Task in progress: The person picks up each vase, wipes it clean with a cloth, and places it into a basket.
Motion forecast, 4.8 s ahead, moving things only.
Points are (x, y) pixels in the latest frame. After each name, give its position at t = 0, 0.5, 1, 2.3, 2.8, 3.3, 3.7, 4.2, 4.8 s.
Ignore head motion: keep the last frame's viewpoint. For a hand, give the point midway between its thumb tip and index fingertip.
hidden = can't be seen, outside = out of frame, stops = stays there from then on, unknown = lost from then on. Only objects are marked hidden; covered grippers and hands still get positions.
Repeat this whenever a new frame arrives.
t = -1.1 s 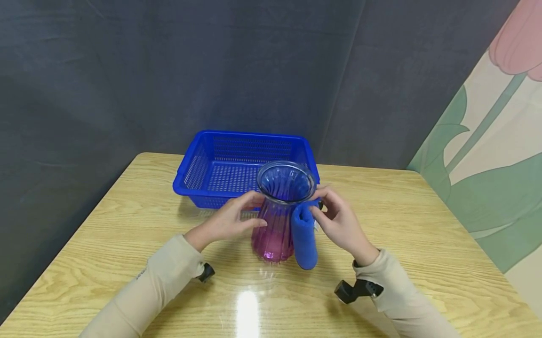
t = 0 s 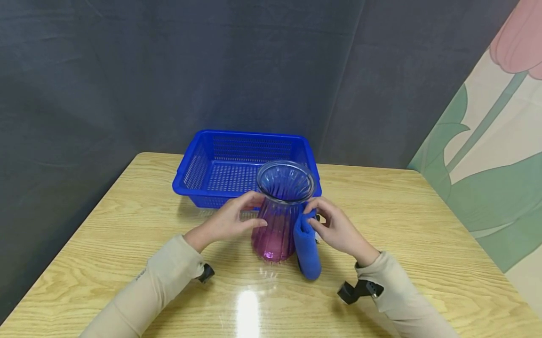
blue cloth with black trim: (307, 241) (307, 242) (305, 233) (326, 211) (346, 205) (368, 199) (380, 202) (358, 214) (361, 218)
right hand: (314, 218) (314, 217) (316, 205) (347, 199) (370, 192) (390, 188) (393, 191) (365, 204) (352, 209)

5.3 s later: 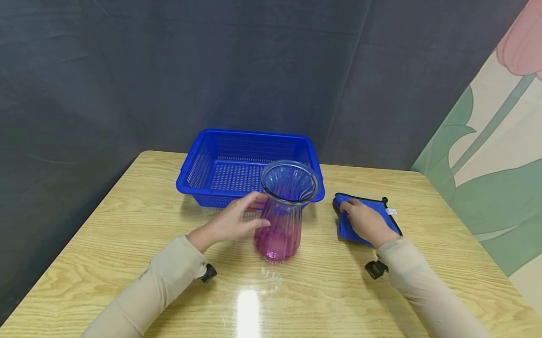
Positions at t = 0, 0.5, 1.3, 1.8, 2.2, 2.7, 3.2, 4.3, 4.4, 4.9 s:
blue and pink glass vase: (284, 210) (284, 210) (284, 211) (284, 211) (283, 211) (284, 211) (284, 212) (276, 202) (276, 201) (275, 197)
left hand: (276, 211) (277, 213) (279, 216) (284, 218) (285, 219) (287, 218) (286, 219) (277, 209) (277, 208) (275, 203)
right hand: (351, 214) (351, 210) (364, 220) stops

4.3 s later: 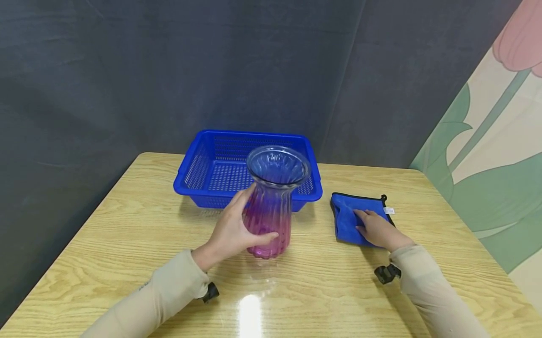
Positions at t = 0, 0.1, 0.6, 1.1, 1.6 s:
blue and pink glass vase: (273, 202) (273, 201) (271, 197) (270, 191) (273, 185)
left hand: (274, 208) (274, 208) (272, 203) (269, 196) (270, 192)

